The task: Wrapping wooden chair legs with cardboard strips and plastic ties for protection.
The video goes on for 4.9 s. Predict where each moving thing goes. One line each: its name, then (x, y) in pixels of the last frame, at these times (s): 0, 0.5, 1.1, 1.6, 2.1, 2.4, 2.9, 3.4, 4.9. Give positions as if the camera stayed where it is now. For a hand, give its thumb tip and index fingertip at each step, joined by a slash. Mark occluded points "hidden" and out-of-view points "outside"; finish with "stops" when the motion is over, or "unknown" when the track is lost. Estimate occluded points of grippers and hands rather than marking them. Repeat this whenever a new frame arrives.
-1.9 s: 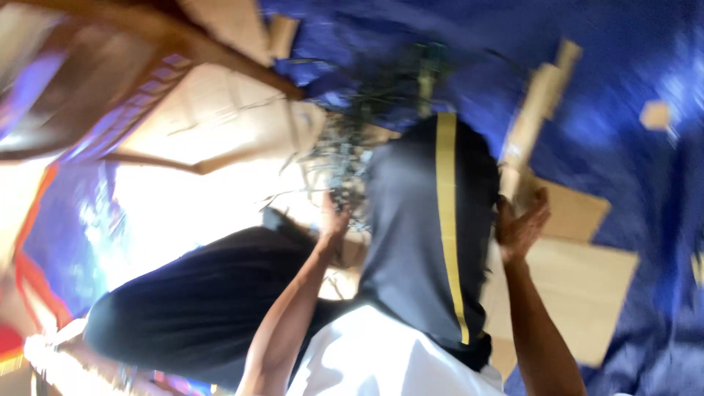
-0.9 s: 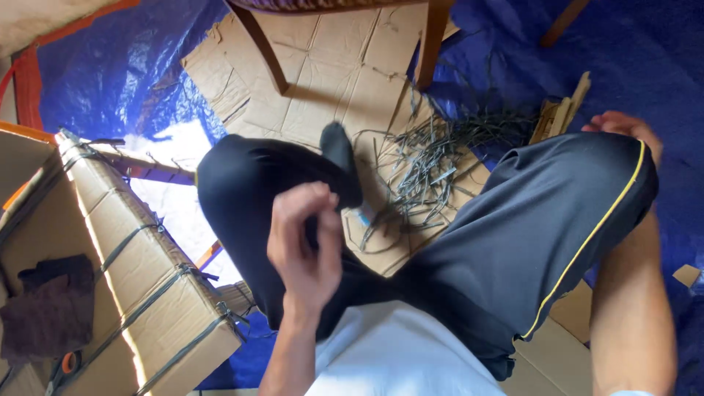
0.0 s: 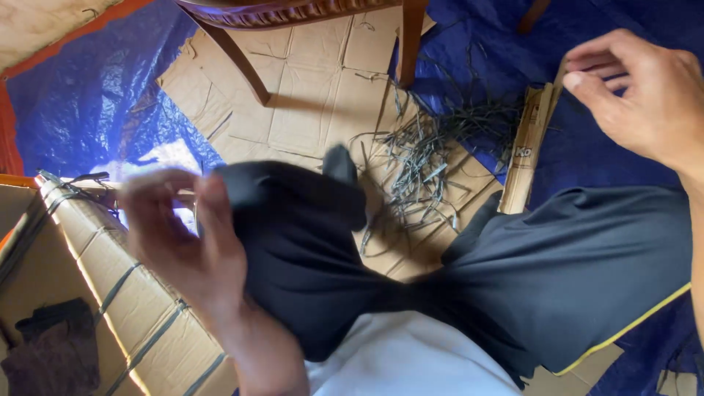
carved wooden armchair: (303, 13) (303, 13) outside (359, 3) outside outside outside outside outside
left hand: (218, 175)/(191, 182) outside outside outside outside outside outside outside outside
right hand: (574, 71)/(580, 50) (429, 44)/outside (444, 15)/(457, 10) (475, 3)/outside outside outside outside outside outside

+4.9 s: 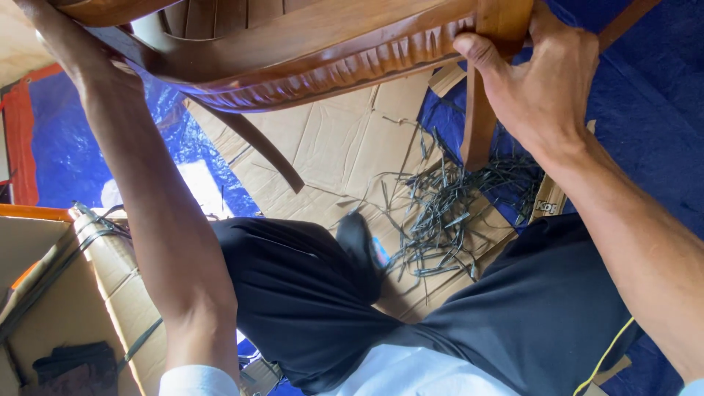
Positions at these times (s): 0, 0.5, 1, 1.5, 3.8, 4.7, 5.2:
carved wooden armchair: (319, 38) (335, 35) (350, 26) (368, 6) (329, 83) (330, 81) (345, 83)
bundle of cardboard strips: hidden hidden hidden outside outside (325, 27) outside
long curved cardboard strip: hidden hidden hidden outside outside (308, 38) hidden
right hand: (464, 51)/(494, 32) (484, 51)/(504, 41) (503, 64)/(521, 62) (496, 118)/(520, 110) outside (391, 58)/(358, 6) (457, 4)/outside

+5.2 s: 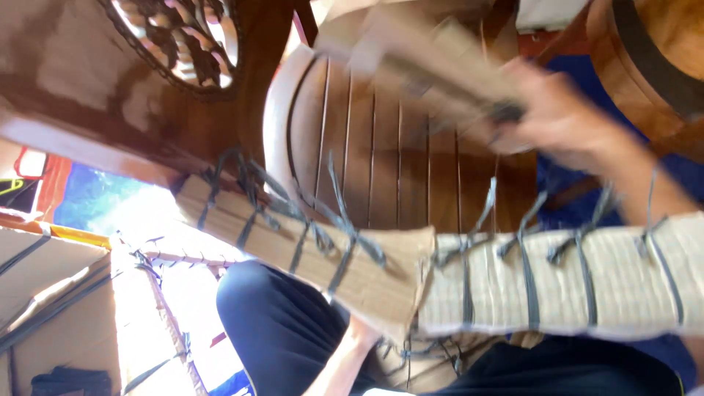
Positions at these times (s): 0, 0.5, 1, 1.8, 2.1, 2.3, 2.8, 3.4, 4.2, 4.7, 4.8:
carved wooden armchair: (385, 165) (372, 167) (406, 187) (424, 132) (401, 99) (399, 117) (409, 128) (400, 157) (598, 267) stops
bundle of cardboard strips: (424, 72) (691, 219) (602, 303) (615, 303) (615, 303) (615, 303) (615, 303) (615, 303) (615, 303) (619, 313) (606, 306)
left hand: (377, 280)/(377, 256) (352, 217)/(362, 223) (368, 222)/(375, 203) (351, 76)/(381, 66) (193, 107)/(180, 103) (223, 121)/(236, 120) (242, 119)/(247, 127) (234, 124)/(238, 113) (490, 241)/(493, 241) (535, 227)/(534, 220) (535, 228)/(532, 219)
right hand: (493, 135)/(488, 82) outside (576, 300)/(594, 298) (560, 212)/(519, 209) (558, 214)/(519, 209) (565, 206)/(524, 202) (597, 196)/(547, 192) (600, 202)/(552, 182) (651, 315)/(662, 317) (563, 293)/(581, 297) (562, 296)/(571, 301)

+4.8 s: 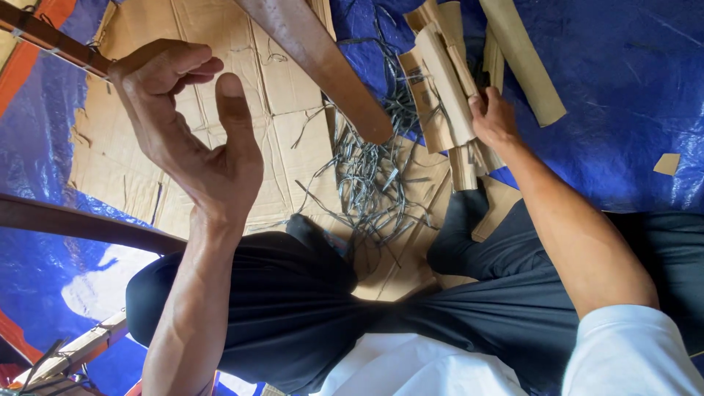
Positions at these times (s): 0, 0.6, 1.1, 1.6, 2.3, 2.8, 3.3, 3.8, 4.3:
bundle of cardboard strips: (453, 86) (487, 59) (493, 58) (471, 82) stops
long curved cardboard strip: (524, 57) (524, 57) (524, 57) (479, 61) (456, 82) hidden (277, 128) (289, 142) (279, 112)
left hand: (228, 75)/(201, 68) (197, 80)/(169, 72) (189, 80)/(155, 67) (180, 78)/(142, 69) (180, 77)/(139, 64) (190, 97)/(190, 88) (235, 130)/(221, 52) (263, 30)/(258, 60) (248, 32)/(244, 10)
right hand: (471, 97)/(483, 94) (503, 84)/(528, 71) (517, 89)/(546, 71) (529, 83)/(555, 70) (519, 72)/(526, 75) (488, 61)/(471, 73) (378, 90)/(325, 95) (322, 48)/(328, 41) (311, 73)/(312, 25)

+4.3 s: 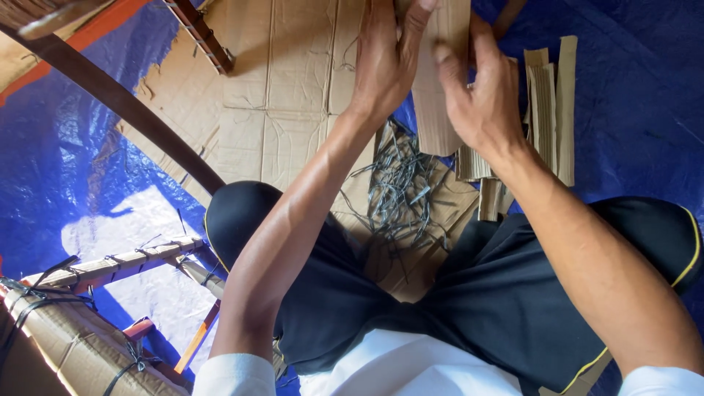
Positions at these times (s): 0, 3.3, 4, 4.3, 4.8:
long curved cardboard strip: (442, 61) (440, 86) (431, 12) (431, 7) (423, 7)
grey plastic tie: hidden (448, 175) outside outside outside
left hand: (428, 3)/outside (456, 17)/(439, 28) outside outside outside
right hand: (445, 56)/(459, 20) (457, 167)/(470, 159) outside outside outside

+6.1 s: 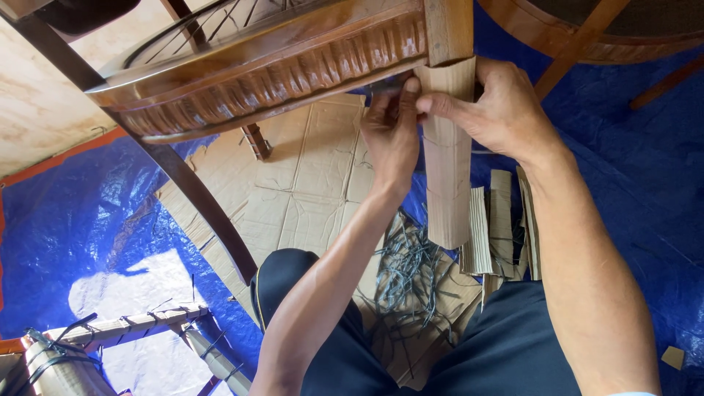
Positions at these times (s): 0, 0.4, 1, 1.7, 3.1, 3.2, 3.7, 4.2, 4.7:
grey plastic tie: (394, 90) (396, 106) (470, 100) (432, 89) (437, 110) (439, 109) (412, 98) (421, 96) (418, 86)
left hand: (412, 86)/(419, 86) (419, 92)/(413, 90) (422, 104)/(415, 97) (431, 111)/(423, 105) (426, 88)/(438, 95) (429, 90)/(440, 92) (384, 108)/(387, 104) (406, 104)/(409, 113) (374, 93)/(384, 91)
right hand: (421, 106)/(439, 78) (426, 101)/(491, 62) (452, 96)/(447, 86) (438, 87)/(447, 84) (435, 92)/(443, 98) (438, 92)/(447, 99) (438, 90)/(452, 97) (442, 86)/(460, 90) (465, 72)/(477, 80)

